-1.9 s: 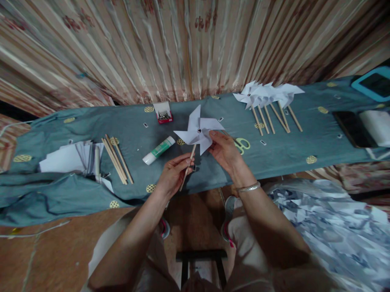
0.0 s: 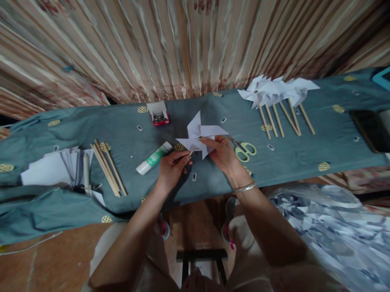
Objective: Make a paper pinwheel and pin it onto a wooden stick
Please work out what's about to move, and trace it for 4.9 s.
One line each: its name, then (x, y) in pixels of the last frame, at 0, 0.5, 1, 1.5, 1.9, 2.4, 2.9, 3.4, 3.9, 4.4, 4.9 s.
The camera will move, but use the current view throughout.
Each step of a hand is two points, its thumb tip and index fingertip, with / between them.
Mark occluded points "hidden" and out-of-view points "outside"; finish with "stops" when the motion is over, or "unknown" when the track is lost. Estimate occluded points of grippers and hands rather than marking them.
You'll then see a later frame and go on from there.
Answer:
white paper pinwheel: (200, 137) (203, 141) (198, 150) (193, 155) (193, 157) (191, 152) (193, 151) (193, 154) (191, 150) (189, 150) (195, 154)
metal thumbtack: (199, 138) (205, 142) (199, 152) (194, 158) (194, 159) (191, 152) (195, 153) (195, 156) (206, 154) (203, 159) (200, 159)
left hand: (193, 156)/(192, 154) (190, 152)/(181, 137) (199, 156)/(196, 152) (198, 160)/(195, 156) (198, 165)/(195, 158) (192, 155)/(190, 150) (197, 155)/(194, 153) (196, 156)/(194, 155) (192, 154)/(190, 151) (191, 154)/(190, 152) (199, 158)/(195, 156)
right hand: (199, 138)/(201, 138) (204, 144)/(206, 137) (199, 155)/(198, 139) (192, 160)/(193, 150) (194, 160)/(194, 154) (203, 148)/(208, 151) (197, 154)/(198, 153) (194, 157)/(198, 158) (205, 155)/(209, 157) (203, 165)/(203, 160) (200, 162)/(201, 162)

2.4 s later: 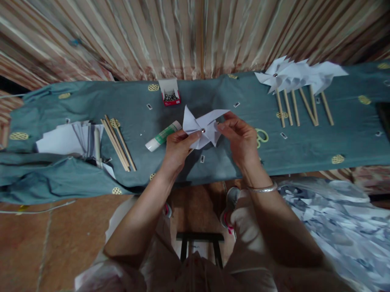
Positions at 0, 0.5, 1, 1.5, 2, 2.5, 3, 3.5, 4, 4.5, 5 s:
white paper pinwheel: (202, 130) (205, 129) (204, 132) (202, 129) (201, 128) (207, 132) (208, 132) (208, 132) (210, 135) stops
metal thumbtack: (203, 131) (207, 132) (206, 134) (219, 133) (215, 137) (210, 138) (211, 139) (211, 139) (221, 132) (216, 135) (214, 134)
left hand: (204, 132)/(201, 129) (209, 133)/(205, 132) (208, 134)/(205, 134) (204, 131)/(201, 130) (203, 131)/(201, 131) (211, 135)/(207, 135) (212, 138)/(208, 136) (213, 139)/(208, 136) (212, 141)/(210, 140) stops
right hand: (216, 125)/(220, 130) (209, 133)/(210, 131) (205, 135)/(209, 137) (217, 133)/(221, 136) (214, 144)/(215, 138) (211, 141)/(212, 141) (211, 141)/(213, 141) (211, 141)/(212, 142) (220, 134)/(221, 136) (215, 137)/(218, 140) (214, 136)/(217, 138)

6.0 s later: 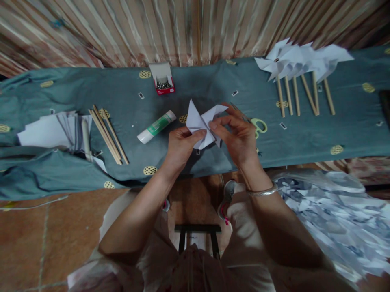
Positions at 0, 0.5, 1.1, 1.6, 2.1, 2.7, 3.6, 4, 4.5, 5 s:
metal thumbtack: (210, 122) (207, 129) (206, 131) (206, 129) (205, 128) (207, 126) hidden hidden hidden hidden
right hand: (210, 126)/(212, 127) (207, 131)/(209, 133) (206, 133)/(207, 134) (207, 131)/(207, 132) (206, 129)/(207, 132) (207, 128)/(209, 131) stops

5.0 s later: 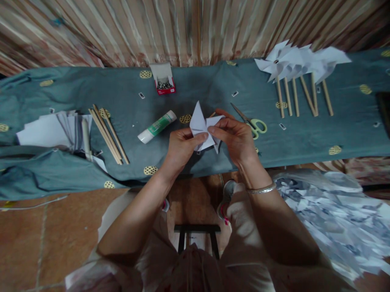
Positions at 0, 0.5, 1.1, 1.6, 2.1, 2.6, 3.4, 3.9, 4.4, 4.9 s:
white paper pinwheel: (205, 129) (205, 128) (204, 129) (204, 129) (203, 126) (201, 124) (203, 132) (203, 133) (202, 133) (197, 131)
left hand: (210, 135)/(208, 133) (212, 135)/(207, 134) (210, 133)/(207, 134) (208, 133)/(205, 134) (204, 129)/(201, 127) (202, 130)/(200, 127) (206, 137)/(203, 135) (206, 136)/(204, 136) (206, 137)/(202, 134) (198, 134)/(195, 131)
right hand: (207, 128)/(212, 131) (207, 129)/(212, 131) (206, 129)/(211, 131) (207, 128)/(212, 130) (227, 114)/(226, 112) (226, 115)/(220, 114) (202, 135)/(208, 120) (202, 134)/(207, 120) (202, 135)/(205, 123) (212, 127)/(215, 117)

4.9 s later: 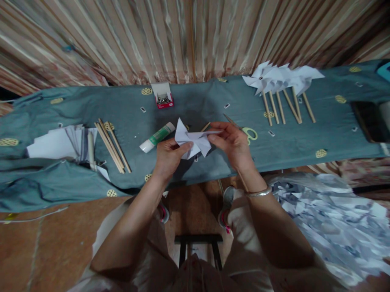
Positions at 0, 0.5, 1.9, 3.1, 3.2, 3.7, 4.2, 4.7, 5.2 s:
white paper pinwheel: (194, 140) (179, 137) (178, 141) (184, 141) (186, 141) (190, 140) (198, 144) stops
metal thumbtack: hidden (209, 138) (206, 146) hidden hidden (216, 145) (202, 149) stops
left hand: (195, 143)/(192, 140) (180, 140)/(177, 137) (180, 144)/(177, 141) (187, 145)/(185, 144) (188, 145)/(186, 143) (191, 143)/(190, 143) (205, 147)/(200, 146) (206, 149)/(201, 147) (206, 150)/(202, 148)
right hand: (207, 136)/(210, 127) (211, 141)/(208, 141) (208, 148)/(207, 147) (211, 152)/(209, 155) (213, 153)/(209, 155) (216, 148)/(215, 149) (206, 151)/(205, 153) stops

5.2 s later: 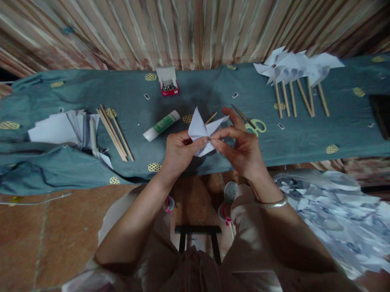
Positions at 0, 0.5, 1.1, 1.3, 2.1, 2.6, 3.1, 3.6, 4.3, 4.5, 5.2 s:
left hand: (213, 138)/(208, 137) (214, 139)/(208, 137) (215, 140)/(208, 137) (214, 141)/(208, 138) (214, 141)/(207, 138) (213, 140)/(207, 138) (210, 137)/(206, 138) (213, 138)/(208, 138) (213, 132)/(210, 134) (212, 129)/(207, 131) (217, 131)/(210, 134)
right hand: (211, 141)/(211, 141) (210, 141)/(210, 141) (210, 142)/(211, 143) (210, 142)/(211, 143) (209, 143)/(211, 145) (208, 142)/(210, 143) (207, 141)/(210, 142) (207, 141)/(210, 143) (209, 139)/(212, 140) (220, 131)/(229, 113) (212, 130)/(213, 130)

